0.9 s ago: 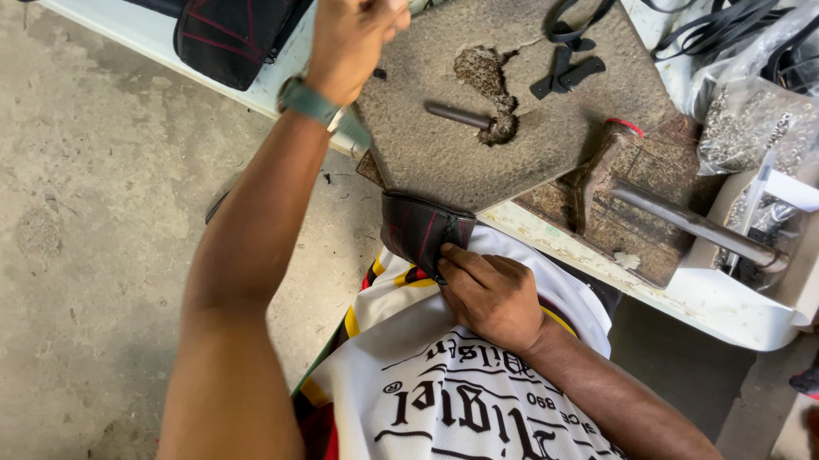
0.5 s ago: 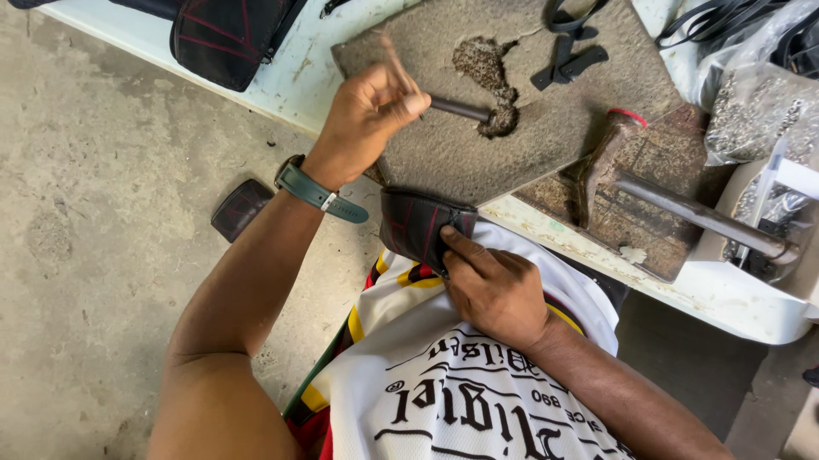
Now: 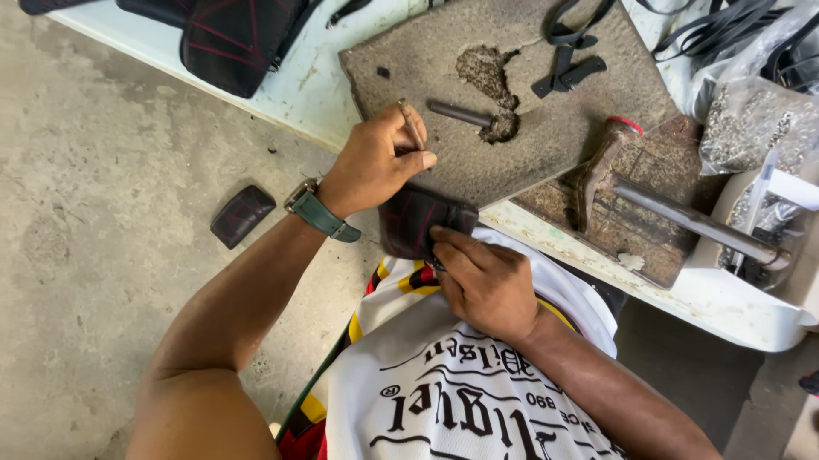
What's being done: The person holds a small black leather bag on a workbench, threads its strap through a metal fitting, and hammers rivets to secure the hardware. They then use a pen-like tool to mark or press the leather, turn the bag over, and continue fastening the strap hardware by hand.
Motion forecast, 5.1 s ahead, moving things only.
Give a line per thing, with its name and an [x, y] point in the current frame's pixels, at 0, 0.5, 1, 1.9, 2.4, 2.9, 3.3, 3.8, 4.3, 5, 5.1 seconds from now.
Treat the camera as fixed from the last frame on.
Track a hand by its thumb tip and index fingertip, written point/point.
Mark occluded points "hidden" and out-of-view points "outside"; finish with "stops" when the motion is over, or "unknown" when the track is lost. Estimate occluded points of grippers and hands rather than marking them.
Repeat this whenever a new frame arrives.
small black leather pouch with red stitching: [422, 225] [424, 227] [425, 231] [436, 228] [437, 221] [441, 227] [438, 230] [424, 223] [421, 227] [414, 210] [415, 210]
thin pen-like metal punch: [413, 129] [414, 165] [420, 177] [432, 192] [431, 191] [424, 198] [427, 202] [407, 143] [410, 171] [399, 126] [397, 142]
metal hammer with red-rimmed head: [659, 206] [659, 206] [659, 206] outside outside [684, 142] [663, 162] stops
left hand: [432, 155]/[418, 136] [436, 198]/[423, 178] [436, 206]/[424, 190] [436, 210]/[432, 202] [436, 206]/[431, 198] [433, 213]/[430, 202] [436, 216]/[434, 205] [428, 154]/[418, 153] [432, 199]/[425, 189] [419, 145]/[410, 137] [418, 163]/[408, 154]
right hand: [448, 271]/[442, 249] [446, 269]/[438, 247] [446, 270]/[439, 247] [711, 150]/[713, 141] [800, 190]/[758, 182] [653, 153]/[661, 111] [448, 280]/[452, 243] [435, 274]/[425, 258] [432, 271]/[405, 250] [414, 252]/[397, 230] [419, 255]/[396, 231]

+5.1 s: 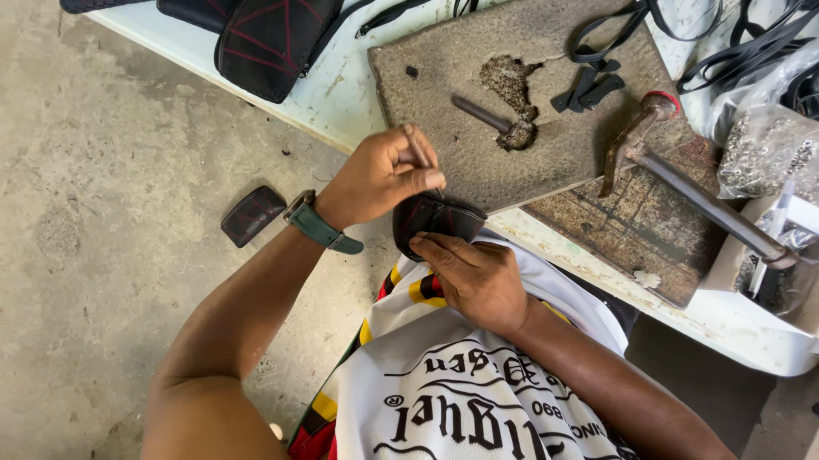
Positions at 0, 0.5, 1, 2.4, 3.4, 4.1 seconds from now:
thin pen-like metal punch: [421, 155] [429, 175] [427, 198] [427, 192] [425, 203] [417, 180]
metal hammer with red-rimmed head: [683, 185] [683, 185] [683, 185] [618, 177] [687, 181] [679, 191]
left hand: [442, 176]/[431, 167] [446, 207]/[436, 193] [445, 215]/[435, 211] [440, 208]/[433, 203] [433, 218]/[448, 196] [434, 199]/[429, 196]
right hand: [437, 266]/[417, 242] [439, 270]/[416, 244] [603, 202]/[625, 183] [628, 207]/[635, 170] [672, 198]/[686, 154] [427, 267]/[394, 244]

